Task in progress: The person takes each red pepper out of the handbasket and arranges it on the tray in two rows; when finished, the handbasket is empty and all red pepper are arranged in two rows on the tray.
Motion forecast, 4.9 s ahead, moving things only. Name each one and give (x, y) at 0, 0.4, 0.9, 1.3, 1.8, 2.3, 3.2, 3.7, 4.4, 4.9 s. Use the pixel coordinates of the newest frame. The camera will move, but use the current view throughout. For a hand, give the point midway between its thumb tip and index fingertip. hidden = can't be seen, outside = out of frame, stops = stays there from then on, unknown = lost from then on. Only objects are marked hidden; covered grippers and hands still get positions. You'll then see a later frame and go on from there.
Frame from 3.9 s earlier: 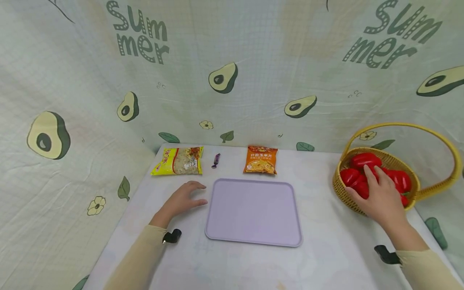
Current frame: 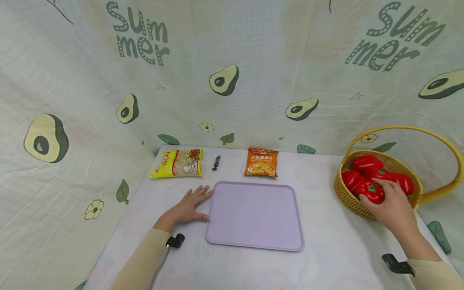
red bell pepper: (370, 192) (372, 190) (369, 186) (364, 185) (354, 185) (340, 188) (315, 190) (303, 191) (288, 192) (277, 190)
right hand: (374, 190) (375, 188) (371, 185) (367, 182) (354, 184) (342, 189) (316, 190) (304, 191) (287, 191) (276, 191)

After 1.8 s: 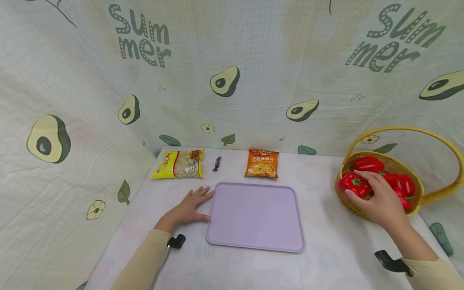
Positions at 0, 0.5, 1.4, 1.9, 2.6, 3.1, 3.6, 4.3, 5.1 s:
red bell pepper: (355, 186) (341, 189) (316, 191) (304, 192) (288, 193) (278, 191) (267, 190) (253, 188) (237, 186)
right hand: (355, 185) (343, 189) (317, 191) (304, 192) (287, 192) (277, 191) (265, 189) (251, 187) (234, 185)

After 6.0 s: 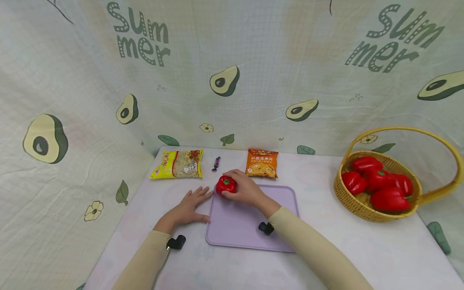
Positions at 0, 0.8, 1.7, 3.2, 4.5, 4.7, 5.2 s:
right hand: (223, 186) (223, 185) (222, 185) (253, 184) (290, 188) (296, 188) (314, 187)

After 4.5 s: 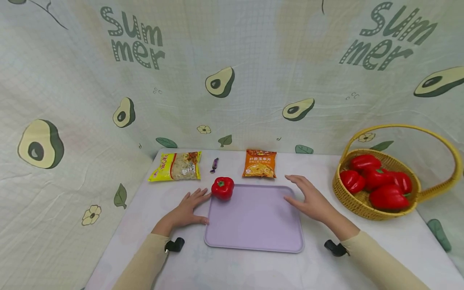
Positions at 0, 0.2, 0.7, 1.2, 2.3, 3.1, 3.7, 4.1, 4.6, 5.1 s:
right hand: (288, 188) (294, 188) (311, 186) (331, 182) (378, 170) (382, 170) stops

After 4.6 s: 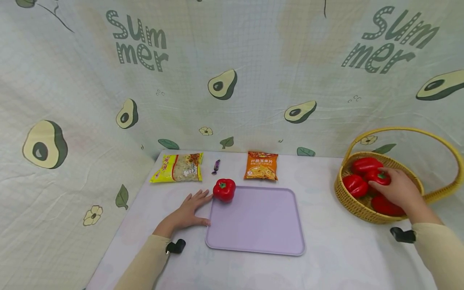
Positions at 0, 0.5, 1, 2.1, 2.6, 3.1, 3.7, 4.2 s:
red bell pepper: (377, 178) (378, 176) (383, 175) (378, 177) (366, 179) (356, 181) (341, 188) (330, 190)
right hand: (383, 178) (384, 176) (389, 173) (382, 173) (370, 176) (358, 179) (342, 188) (331, 191)

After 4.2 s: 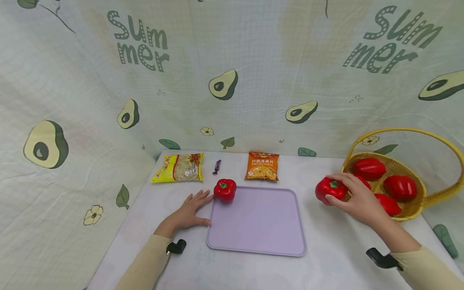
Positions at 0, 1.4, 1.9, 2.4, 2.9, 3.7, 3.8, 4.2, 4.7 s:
red bell pepper: (331, 191) (287, 194) (273, 195) (263, 192) (255, 190) stops
right hand: (332, 192) (285, 196) (272, 196) (261, 193) (253, 191) (251, 190) (251, 190) (252, 191) (257, 188)

